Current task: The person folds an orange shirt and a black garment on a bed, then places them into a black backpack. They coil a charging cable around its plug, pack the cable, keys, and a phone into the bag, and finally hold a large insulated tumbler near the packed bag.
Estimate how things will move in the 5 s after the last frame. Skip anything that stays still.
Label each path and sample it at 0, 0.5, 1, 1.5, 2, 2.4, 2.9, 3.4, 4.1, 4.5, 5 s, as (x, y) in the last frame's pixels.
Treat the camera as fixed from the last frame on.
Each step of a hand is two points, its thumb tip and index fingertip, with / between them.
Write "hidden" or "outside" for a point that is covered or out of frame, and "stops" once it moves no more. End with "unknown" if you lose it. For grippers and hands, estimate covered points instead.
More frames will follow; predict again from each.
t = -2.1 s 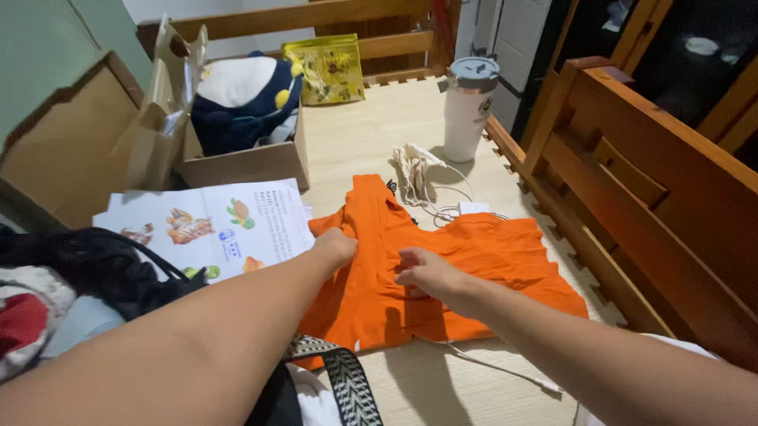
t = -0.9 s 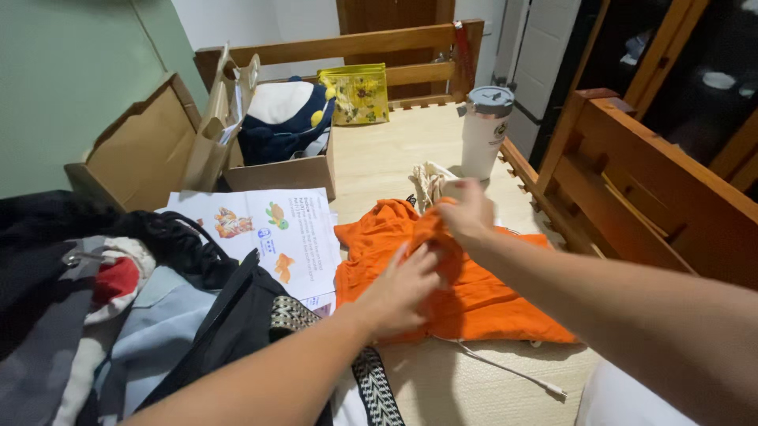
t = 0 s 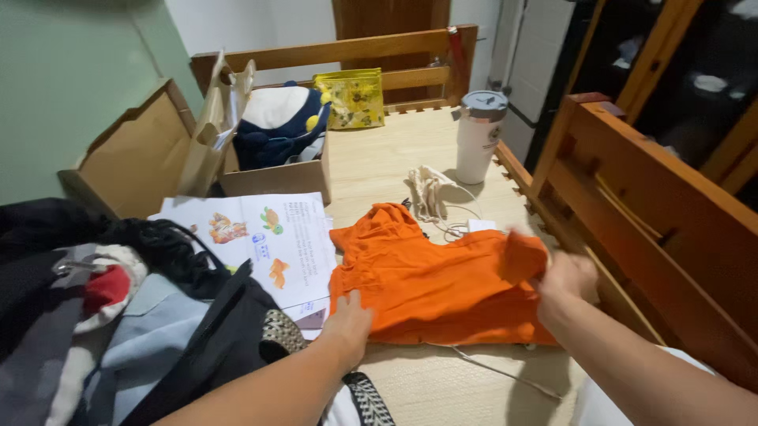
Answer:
orange Halloween T-shirt: (436, 284) (439, 287) (443, 292) (443, 292) (443, 292) (443, 292) (443, 292) (436, 286) (438, 286) (436, 281) (434, 307)
left hand: (350, 344)/(362, 322) (339, 348)/(345, 322) (378, 341)/(368, 281) (314, 196)/(354, 208) (351, 209)/(386, 229) (317, 209)/(368, 210) (309, 220)/(370, 209) (345, 234)/(326, 241) (363, 231)/(349, 235) (332, 228)/(330, 231) (360, 304)/(334, 279)
right hand: (548, 264)/(543, 266) (548, 272)/(557, 266) (502, 261)/(532, 227) (542, 199)/(493, 210) (452, 253)/(468, 219) (544, 203)/(485, 205) (543, 197)/(481, 198) (520, 244)/(513, 233) (512, 240)/(516, 236) (553, 238)/(552, 230) (509, 279)/(507, 258)

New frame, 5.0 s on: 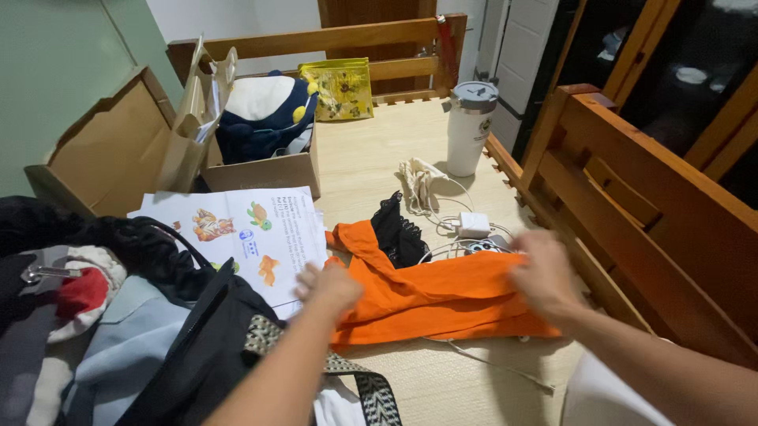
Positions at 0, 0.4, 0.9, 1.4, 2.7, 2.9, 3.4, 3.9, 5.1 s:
orange Halloween T-shirt: (438, 296) (429, 293) (435, 284) (440, 293) (438, 291) (445, 293) (449, 293) (455, 293) (412, 295)
left hand: (362, 292)/(336, 267) (415, 292)/(380, 264) (412, 294)/(384, 260) (424, 317)/(398, 265) (396, 282)/(395, 281) (396, 274)/(394, 273) (404, 287)/(396, 280) (381, 277)/(386, 273) (460, 338)/(447, 286)
right hand: (515, 270)/(513, 248) (373, 265)/(368, 254) (413, 242)/(409, 238) (426, 255)/(433, 252) (534, 245)/(539, 267) (538, 253)/(555, 269) (566, 272)/(567, 279) (553, 273)/(546, 283) (479, 284)/(504, 265)

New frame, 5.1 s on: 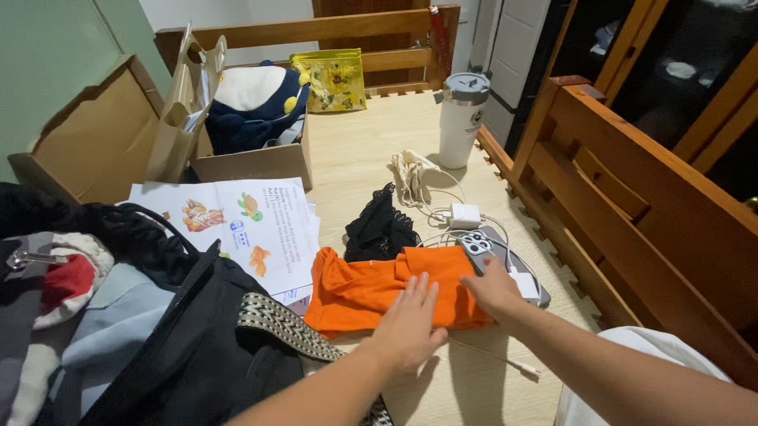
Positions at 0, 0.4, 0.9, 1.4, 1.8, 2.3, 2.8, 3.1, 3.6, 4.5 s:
orange Halloween T-shirt: (397, 290) (410, 289) (382, 300) (384, 306) (373, 303) (418, 284) (431, 297) (432, 287) (401, 251) (440, 226)
left hand: (444, 332)/(431, 280) (488, 329)/(447, 264) (367, 279)/(373, 281) (362, 309)/(344, 296) (343, 268)/(377, 268) (364, 264)/(395, 251) (390, 304)/(375, 224) (381, 302)/(404, 230) (294, 220)/(364, 209) (388, 225)/(386, 205)
right hand: (463, 278)/(487, 259) (466, 255)/(472, 254) (399, 279)/(388, 266) (393, 304)/(410, 288) (393, 303)/(404, 285) (400, 212)/(409, 176) (391, 177)/(393, 183) (401, 156)/(402, 175) (480, 202)/(417, 254) (476, 232)/(463, 214)

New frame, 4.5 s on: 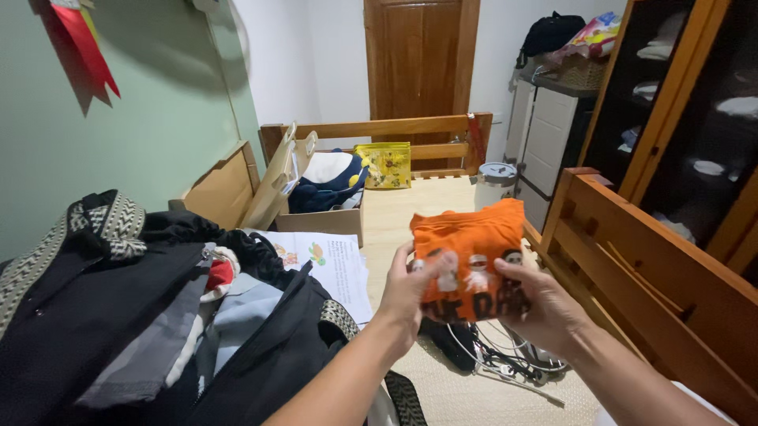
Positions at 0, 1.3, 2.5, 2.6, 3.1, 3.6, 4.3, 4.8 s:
orange Halloween T-shirt: (468, 263) (446, 243) (437, 190) (432, 213) (429, 234) (230, 278) (126, 291) (43, 332)
black bag with patterned straps: (175, 325) (175, 325) (175, 325) (175, 325) (175, 325) (121, 410) (89, 413) (74, 408)
left hand: (431, 258)/(429, 247) (432, 231)/(454, 236) (400, 162)/(437, 180) (389, 180)/(430, 198) (373, 208)/(375, 217) (162, 337)/(158, 333) outside outside
right hand: (494, 266)/(486, 259) (496, 188)/(516, 184) (479, 144)/(440, 174) (479, 173)/(439, 195) (475, 197)/(427, 211) (280, 221)/(227, 248) (138, 215)/(78, 259) (27, 269)/(52, 263)

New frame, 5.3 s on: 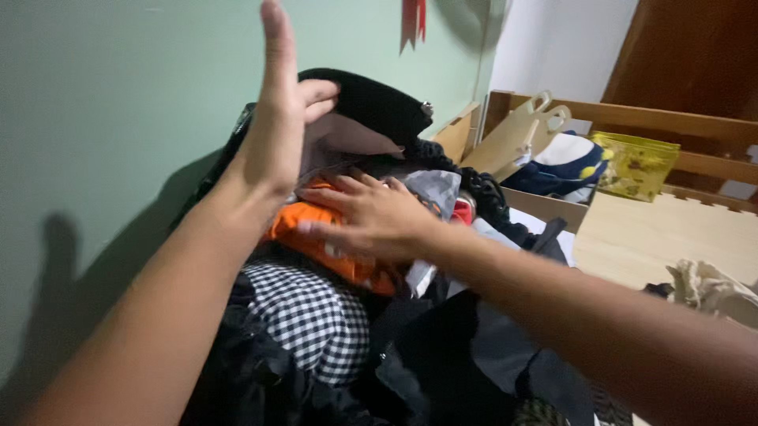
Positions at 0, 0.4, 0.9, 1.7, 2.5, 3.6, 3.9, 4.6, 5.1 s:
orange Halloween T-shirt: (338, 237) (360, 277) (341, 268) (365, 253) stops
black lace garment: (657, 292) (657, 292) (657, 292) (697, 365) outside (641, 363) (638, 358) (744, 294) outside
black bag with patterned straps: (367, 284) (370, 286) (367, 296) (414, 265) stops
left hand: (273, 55)/(273, 17) (367, 120)/(365, 115) (430, 220)/(403, 195) (681, 289)/(675, 297) outside (591, 339)/(597, 348) (583, 377)/(592, 388) (642, 184)/(637, 218) (599, 380)/(598, 376)
right hand: (305, 234)/(307, 188) (330, 241)/(337, 199) (404, 230)/(390, 224) outside/(703, 402) outside outside outside outside outside

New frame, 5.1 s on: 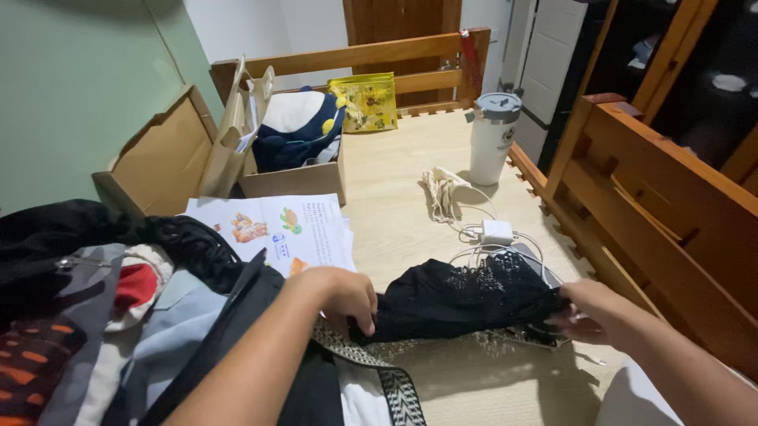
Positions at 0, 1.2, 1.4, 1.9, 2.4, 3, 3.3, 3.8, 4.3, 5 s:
black lace garment: (462, 302) (427, 278) (452, 218) (443, 206) (441, 249) (449, 337) (457, 333) (460, 338) (449, 334) (449, 338)
left hand: (365, 332)/(370, 322) (418, 279)/(413, 275) (432, 219)/(470, 215) (431, 193)/(430, 188) (438, 257)/(424, 216) (443, 341)/(433, 329) (439, 330)/(435, 311) (436, 343)/(450, 329) (438, 351)/(450, 324) (426, 329)/(434, 301)
right hand: (568, 300)/(567, 303) (448, 264)/(440, 238) (465, 206)/(444, 198) (484, 209)/(451, 206) (452, 262)/(441, 234) (461, 340)/(466, 345) (455, 317)/(471, 330) (465, 322)/(472, 331) (459, 355)/(452, 319) (456, 338)/(462, 325)

